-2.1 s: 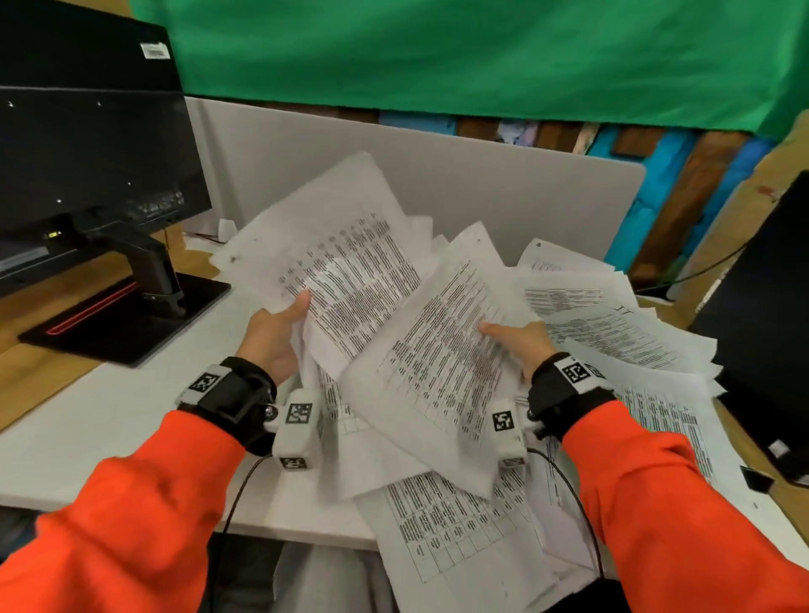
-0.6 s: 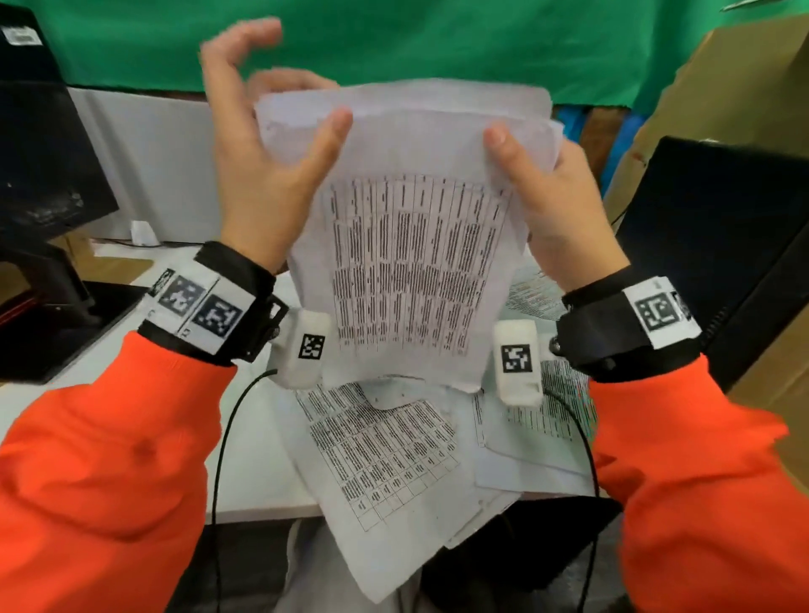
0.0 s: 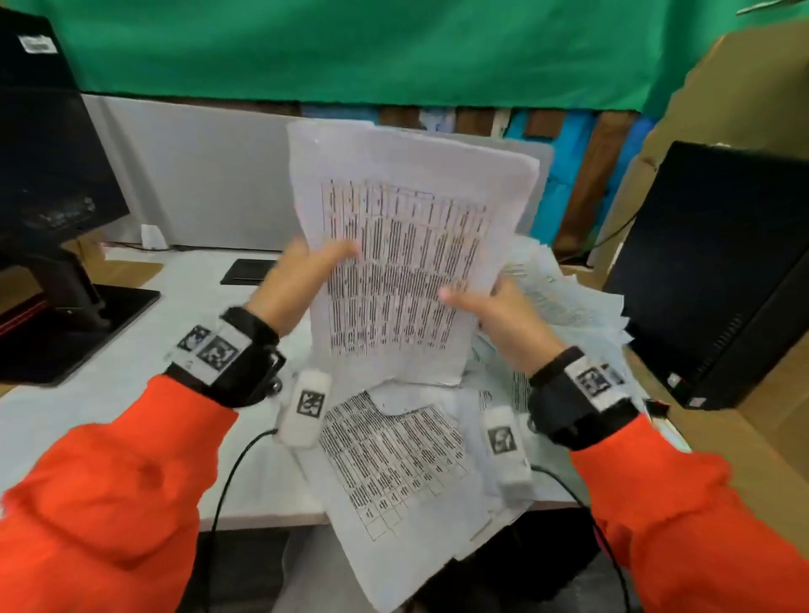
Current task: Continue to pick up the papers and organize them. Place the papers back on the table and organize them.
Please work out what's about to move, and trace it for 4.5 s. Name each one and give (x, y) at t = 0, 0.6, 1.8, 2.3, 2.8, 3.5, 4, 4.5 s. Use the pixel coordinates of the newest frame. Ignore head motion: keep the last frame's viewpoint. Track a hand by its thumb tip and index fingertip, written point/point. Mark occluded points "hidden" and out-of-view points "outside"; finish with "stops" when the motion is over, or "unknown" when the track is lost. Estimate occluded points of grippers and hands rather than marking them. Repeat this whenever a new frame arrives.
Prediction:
stack of printed papers: (402, 255) (403, 309) (400, 247) (383, 246) (354, 263) (357, 263) (346, 255) (227, 341)
left hand: (366, 244)/(370, 233) (350, 317)/(324, 301) (306, 180)/(300, 171) (327, 222)/(319, 224) (313, 244)/(301, 254) (260, 231)/(260, 229) (294, 273)/(280, 272) (153, 320)/(158, 346)
right hand: (436, 291)/(438, 268) (431, 331)/(467, 316) (464, 205)/(474, 198) (411, 231)/(422, 233) (408, 278)/(406, 269) (393, 253)/(400, 247) (353, 321)/(370, 307) (290, 346)/(295, 335)

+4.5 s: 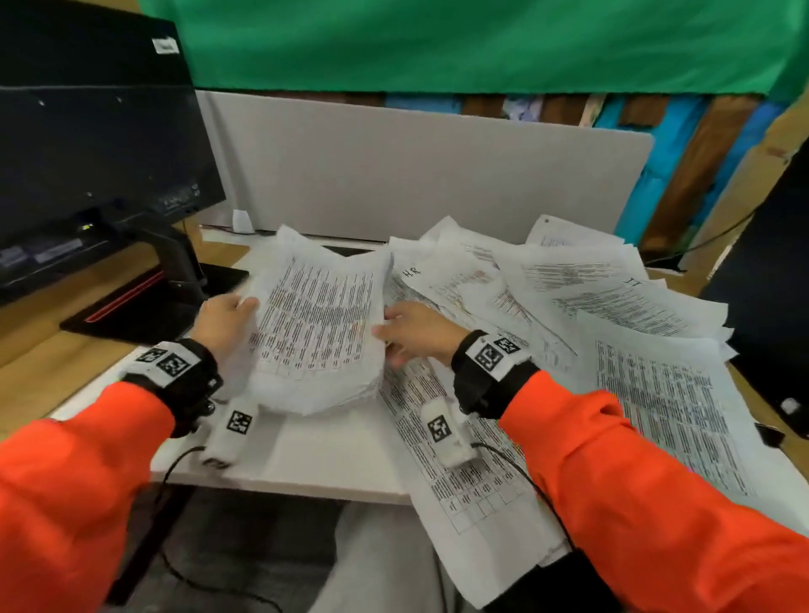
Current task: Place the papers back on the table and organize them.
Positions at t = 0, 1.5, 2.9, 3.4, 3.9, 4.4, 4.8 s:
stack of printed papers marked IT: hidden (468, 304) (516, 294) (473, 285) (509, 312) (527, 368) (545, 279)
left hand: (251, 298)/(253, 322) (445, 315)/(440, 314) (445, 353)/(444, 319) (429, 352)/(419, 319) (474, 330)/(471, 313) (477, 320)/(470, 323) (501, 242)/(493, 211)
right hand: (373, 332)/(375, 321) (589, 350)/(598, 348) (686, 331)/(682, 334) (691, 298)/(686, 298) (568, 326)/(577, 320) (580, 347)/(576, 334) (606, 265)/(594, 250)

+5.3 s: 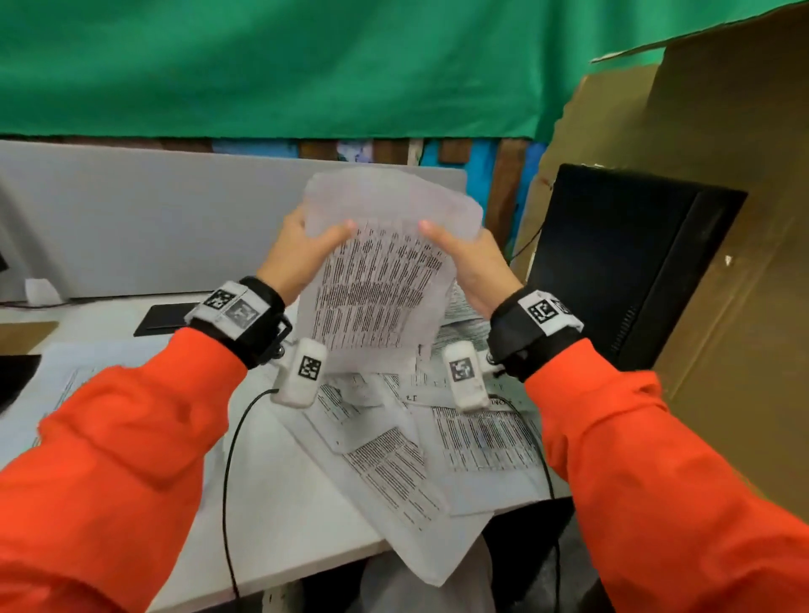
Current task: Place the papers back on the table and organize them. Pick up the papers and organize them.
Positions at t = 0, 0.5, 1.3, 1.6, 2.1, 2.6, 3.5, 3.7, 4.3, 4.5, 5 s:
stack of printed papers marked IT: (379, 278) (366, 285) (341, 341) (351, 341) (361, 348) (357, 337) (359, 325) (344, 323) (355, 296) (373, 339) (381, 338)
left hand: (359, 219)/(353, 204) (349, 322)/(313, 321) (323, 354)/(317, 346) (323, 359)/(322, 344) (304, 327)/(319, 339) (321, 346)/(321, 346) (327, 354)/(322, 323) (315, 350)/(306, 323) (329, 342)/(327, 316) (336, 361)/(343, 343) (322, 331)/(338, 338)
right hand: (419, 223)/(422, 216) (394, 328)/(399, 320) (442, 312)/(450, 308) (479, 301)/(472, 294) (409, 341)/(397, 336) (391, 334)/(402, 325) (476, 320)/(474, 312) (466, 324)/(467, 325) (471, 351)/(476, 345) (532, 294)/(535, 294) (426, 329)/(426, 326)

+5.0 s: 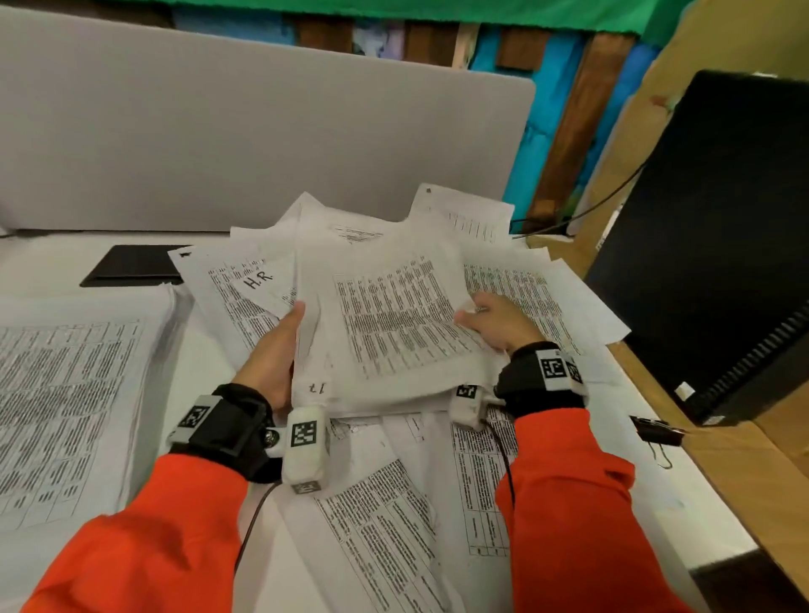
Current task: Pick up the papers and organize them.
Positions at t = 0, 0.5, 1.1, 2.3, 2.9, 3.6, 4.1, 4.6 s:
stack of printed papers marked IT: (392, 319) (372, 311) (370, 326) (366, 308) (395, 260) (420, 208) (375, 279) (386, 296)
left hand: (309, 306)/(332, 315) (319, 318)/(324, 313) (317, 335)/(315, 317) (313, 327)/(308, 305) (263, 94)/(193, 50) (348, 224)/(320, 209) (235, 143)/(212, 103) (247, 198)/(262, 166)
right hand: (455, 310)/(455, 303) (561, 327)/(599, 334) (578, 306)/(579, 290) (436, 331)/(441, 318) (529, 149)/(495, 131) (450, 237)/(467, 196) (553, 138)/(538, 153) (623, 117)/(620, 149)

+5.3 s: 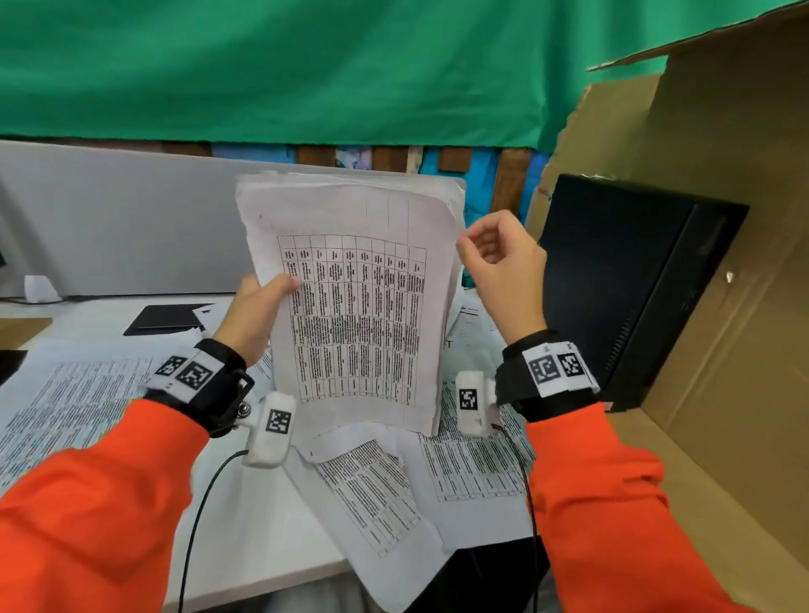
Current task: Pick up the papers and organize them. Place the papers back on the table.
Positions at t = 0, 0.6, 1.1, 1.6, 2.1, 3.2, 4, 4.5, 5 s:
stack of printed papers marked IT: (354, 310) (353, 312) (348, 381) (356, 387) (351, 321) (379, 332) (358, 403) (354, 400) (362, 403)
left hand: (302, 269)/(291, 270) (292, 272)/(295, 265) (292, 375)/(289, 376) (273, 346)/(301, 359) (270, 283)/(277, 276) (331, 318)/(321, 329) (316, 420)/(317, 421) (299, 421)/(308, 420) (288, 380)/(309, 396)
right hand: (459, 239)/(465, 241) (416, 326)/(411, 330) (524, 222)/(510, 232) (395, 362)/(422, 365) (396, 324)/(392, 317) (408, 370)/(412, 364) (463, 388)/(482, 388) (562, 300)/(559, 301) (404, 384)/(418, 381)

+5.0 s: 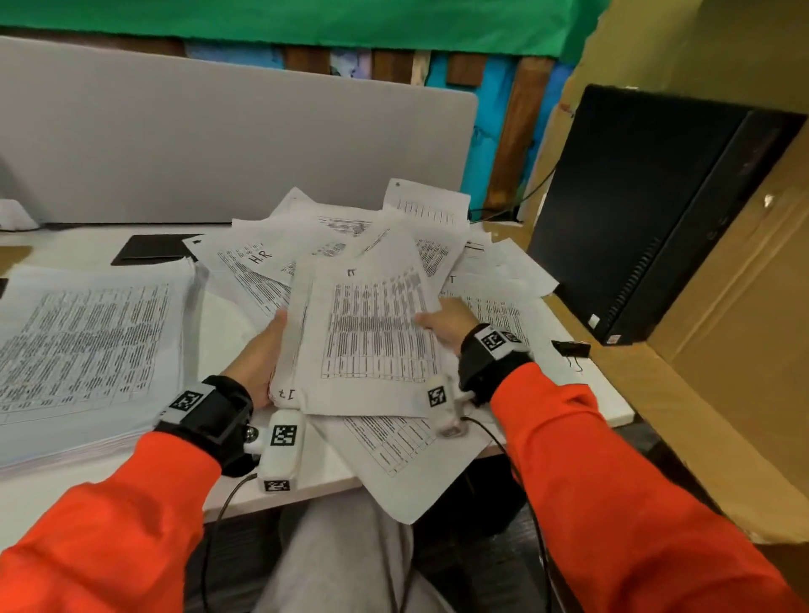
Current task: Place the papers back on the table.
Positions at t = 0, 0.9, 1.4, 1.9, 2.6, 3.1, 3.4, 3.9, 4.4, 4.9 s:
stack of printed papers marked IT: (367, 335) (366, 337) (367, 340) (371, 295) (369, 204) (333, 229) (201, 217) (86, 349) stops
small bunch of printed sheets: hidden hidden hidden hidden hidden (380, 222) (380, 222) (377, 261) (289, 239) (347, 228)
left hand: (290, 309)/(313, 327) (315, 347)/(316, 350) (280, 302)/(297, 328) (321, 320)/(325, 301) (334, 151)/(318, 121) (257, 221)/(268, 231) (103, 249)/(98, 256) outside (286, 240)/(302, 263) (302, 278)/(306, 276)
right hand: (410, 316)/(423, 314) (557, 270)/(555, 272) (437, 299)/(440, 292) (422, 291)/(419, 301) (401, 154)/(410, 140) (361, 238)/(367, 237) (343, 245)/(347, 245) (411, 286)/(433, 289) (375, 278)/(369, 275) (426, 255)/(425, 257)

